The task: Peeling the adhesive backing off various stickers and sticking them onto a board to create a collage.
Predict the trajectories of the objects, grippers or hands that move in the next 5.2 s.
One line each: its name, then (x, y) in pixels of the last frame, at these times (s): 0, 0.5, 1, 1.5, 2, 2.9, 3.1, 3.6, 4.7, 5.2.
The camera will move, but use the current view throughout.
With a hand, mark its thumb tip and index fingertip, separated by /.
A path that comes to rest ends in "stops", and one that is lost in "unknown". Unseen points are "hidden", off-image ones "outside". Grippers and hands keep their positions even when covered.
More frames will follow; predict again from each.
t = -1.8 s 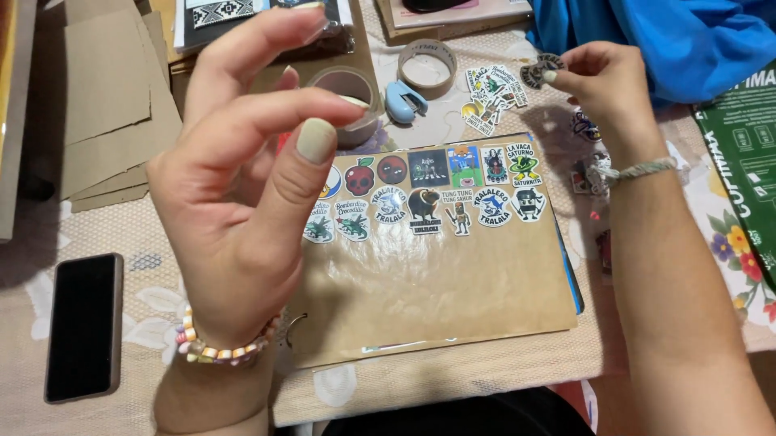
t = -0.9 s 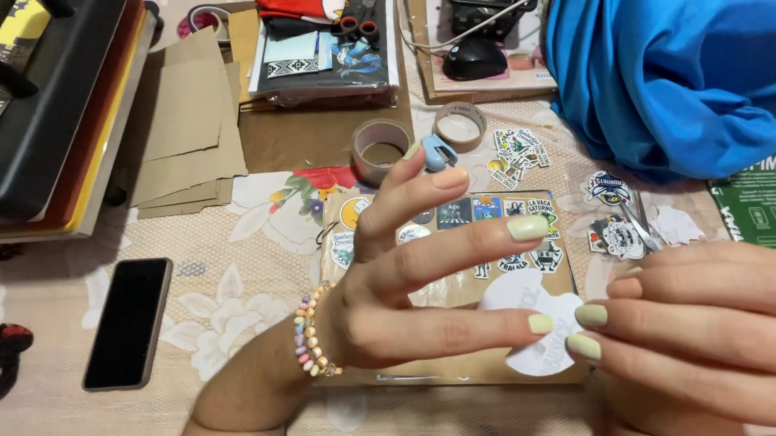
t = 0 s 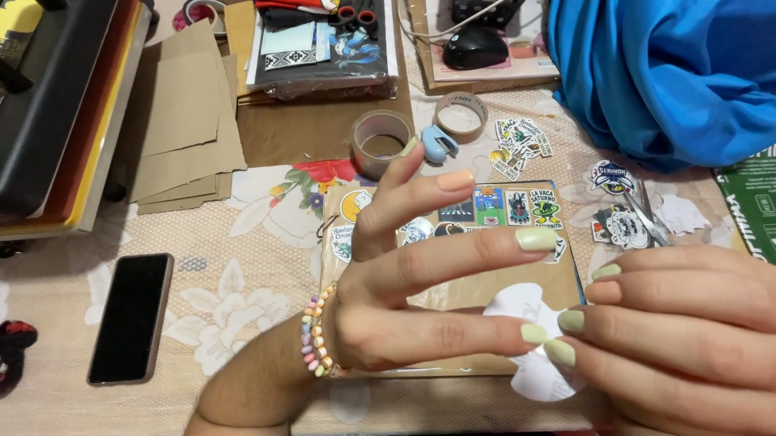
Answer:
round Tralalero Tralala shark sticker: (536, 339) (524, 252) (353, 285) (346, 295) (343, 288) stops
left hand: (511, 336)/(534, 338) (389, 264)/(397, 230) (325, 268)/(325, 239) (343, 315)/(344, 252) (344, 320)/(343, 253) (339, 292)/(341, 255) (339, 292)/(340, 254) (311, 258)/(309, 217) (307, 255)/(305, 212) (302, 255)/(299, 209)
right hand: (595, 406)/(561, 349) (560, 255)/(564, 246) (374, 275)/(363, 244) (363, 284)/(362, 256) (362, 276)/(360, 252) (358, 298)/(358, 295) (354, 303)/(361, 298) (527, 130)/(521, 122) (531, 130)/(528, 124) (533, 150)/(520, 141)

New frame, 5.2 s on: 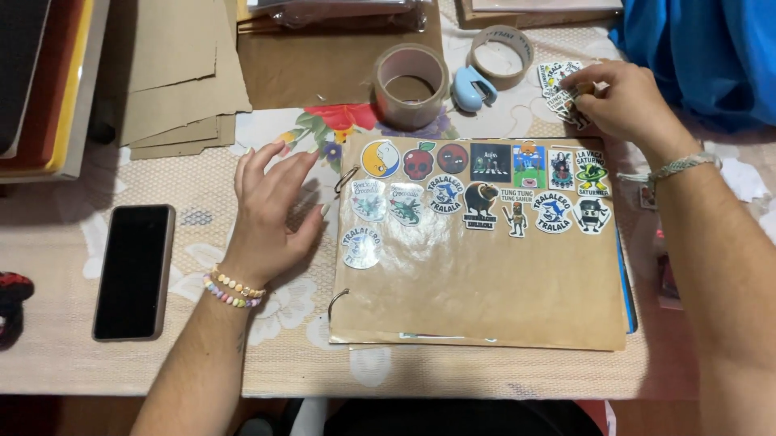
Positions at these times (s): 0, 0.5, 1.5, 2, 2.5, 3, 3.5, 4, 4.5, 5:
Tung Tung Sahur sticker: (575, 107) (595, 85) (572, 130) (590, 117) (618, 139) (697, 181) (669, 183) (641, 186) (640, 194) (523, 205)
yellow and green banana character sticker: hidden hidden (594, 126) (597, 59) (577, 93) stops
left hand: (318, 207)/(316, 156) (341, 182)/(335, 145) (550, 102)/(544, 110) (549, 107)/(538, 114) (571, 136)/(559, 135) (613, 304)/(626, 304) (633, 277)/(628, 328) (610, 306)/(624, 319) (610, 316)/(626, 341) (493, 196)/(485, 66)
right hand: (578, 97)/(564, 86) (596, 74)/(601, 68) (615, 102)/(594, 84) (618, 46)/(617, 35) (644, 163)/(650, 75) outside (701, 297)/(622, 256) (721, 292)/(619, 273) (691, 340)/(636, 277) (529, 236)/(566, 216)

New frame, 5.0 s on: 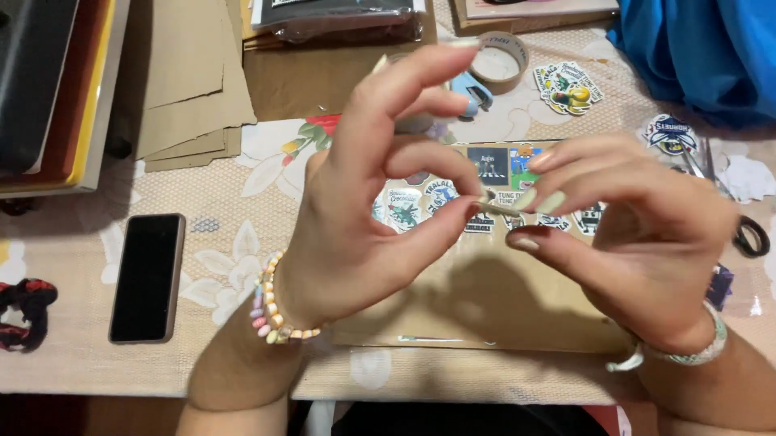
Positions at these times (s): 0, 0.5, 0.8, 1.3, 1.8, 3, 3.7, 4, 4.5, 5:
Tung Tung Sahur sticker: (500, 208) (411, 255) (410, 265) (397, 257) (396, 257) (397, 255) (398, 264) stops
left hand: (469, 201)/(448, 78) (383, 247)/(373, 194) (384, 295)/(376, 237) (388, 291)/(373, 236) (388, 290)/(380, 239) (390, 285)/(385, 252) (248, 264)/(350, 171) (259, 282)/(388, 185) (337, 289)/(425, 192) (273, 187)/(282, 9)
right hand: (514, 239)/(548, 218) (428, 237)/(420, 233) (419, 243)/(419, 240) (407, 238)/(415, 243) (406, 239)/(414, 244) (403, 282)/(397, 258) (442, 269)/(438, 255) (464, 270)/(456, 271) (497, 271)/(478, 258) (599, 83)/(620, 31)

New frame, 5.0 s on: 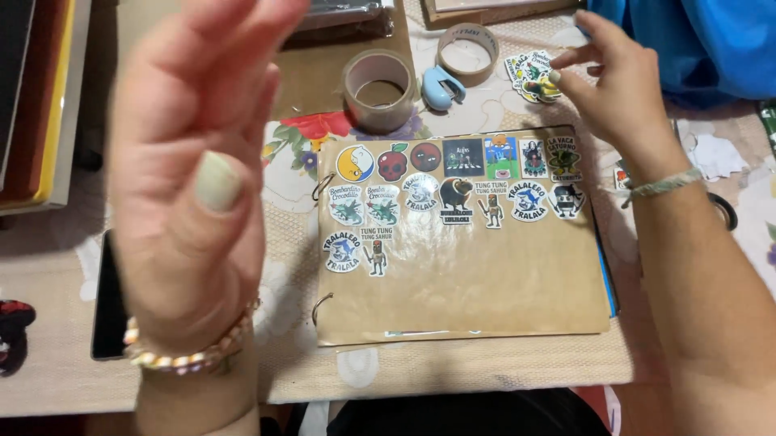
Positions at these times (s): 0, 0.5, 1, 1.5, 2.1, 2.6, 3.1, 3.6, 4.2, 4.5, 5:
yellow and green banana character sticker: (544, 87) (541, 90) (561, 72) (561, 99) (590, 43) (562, 92) (515, 183) (463, 124) (504, 124) (498, 123) (498, 123)
Tung Tung Sahur sticker: hidden hidden hidden (497, 134) (488, 133) (479, 143) (470, 152) (463, 159) stops
Bombardino Crocodilo sticker: (538, 68) (538, 68) (538, 68) (538, 68) (538, 68) (538, 68) (538, 68) (538, 68) (557, 61) (603, 19) (545, 233)
left hand: (211, 181)/(222, 7) (232, 225)/(192, 88) (329, 164)/(310, 111) (484, 146)/(468, 151) (441, 113)/(435, 148) (479, 135)/(500, 85) (490, 199)/(495, 193) (428, 109)/(434, 123) (497, 107)/(494, 118) (528, 79)/(524, 42) (496, 223)/(510, 234)
right hand: (563, 69)/(579, 16) (535, 91)/(566, 39) (574, 67)/(600, 21) (567, 99)/(578, 30) (601, 57)/outside (580, 101)/(674, 7) (552, 184)/(574, 73) (555, 57)/(580, 16) (565, 51)/(577, 18) (599, 24)/outside (595, 262)/(608, 247)

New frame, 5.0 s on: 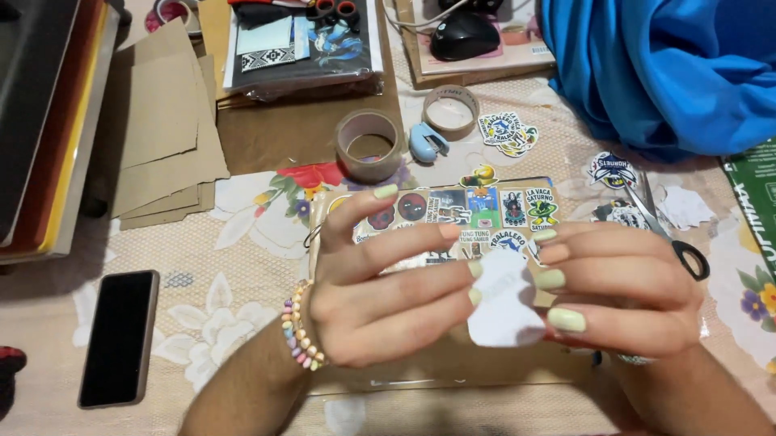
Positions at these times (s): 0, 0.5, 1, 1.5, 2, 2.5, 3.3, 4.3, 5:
Bombardino Crocodilo sticker: (504, 300) (522, 364) (520, 342) (497, 322) (418, 277) (395, 283) (396, 276) stops
left hand: (455, 295)/(472, 302) (467, 338)/(486, 360) (483, 379)/(505, 372) (461, 354)/(483, 333) (436, 277)/(438, 277) (366, 277)/(368, 261) (377, 308)/(387, 277) stops
right hand: (553, 325)/(562, 313) (582, 393)/(537, 358) (552, 325)/(521, 337) (533, 332)/(509, 316) (492, 273)/(507, 228) (421, 268)/(421, 258) stops

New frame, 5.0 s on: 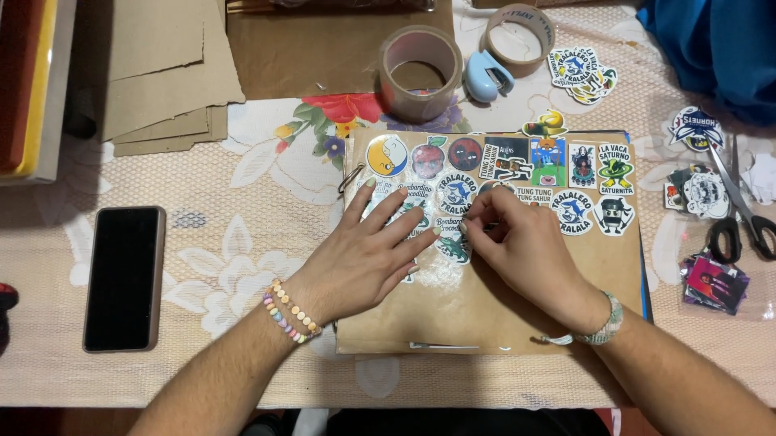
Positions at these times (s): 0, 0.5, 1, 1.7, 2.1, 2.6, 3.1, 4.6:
yellow and green banana character sticker: (546, 122) (546, 122) (546, 122) (546, 122) (546, 122) (533, 127) (603, 105) (462, 280)
Bombardino Crocodilo sticker: (452, 239) (452, 239) (450, 235) (468, 238) stops
left hand: (416, 264)/(433, 236) (416, 264)/(433, 234) (404, 247)/(428, 192) (368, 291)/(467, 152) (429, 265)/(483, 137) unknown
right hand: (472, 224)/(474, 220) (469, 225)/(473, 226) (474, 259)/(457, 236) (532, 283)/(503, 264) (535, 268)/(525, 250) (535, 134)/(544, 83) (584, 118)/(652, 70) (509, 327)/(512, 307)

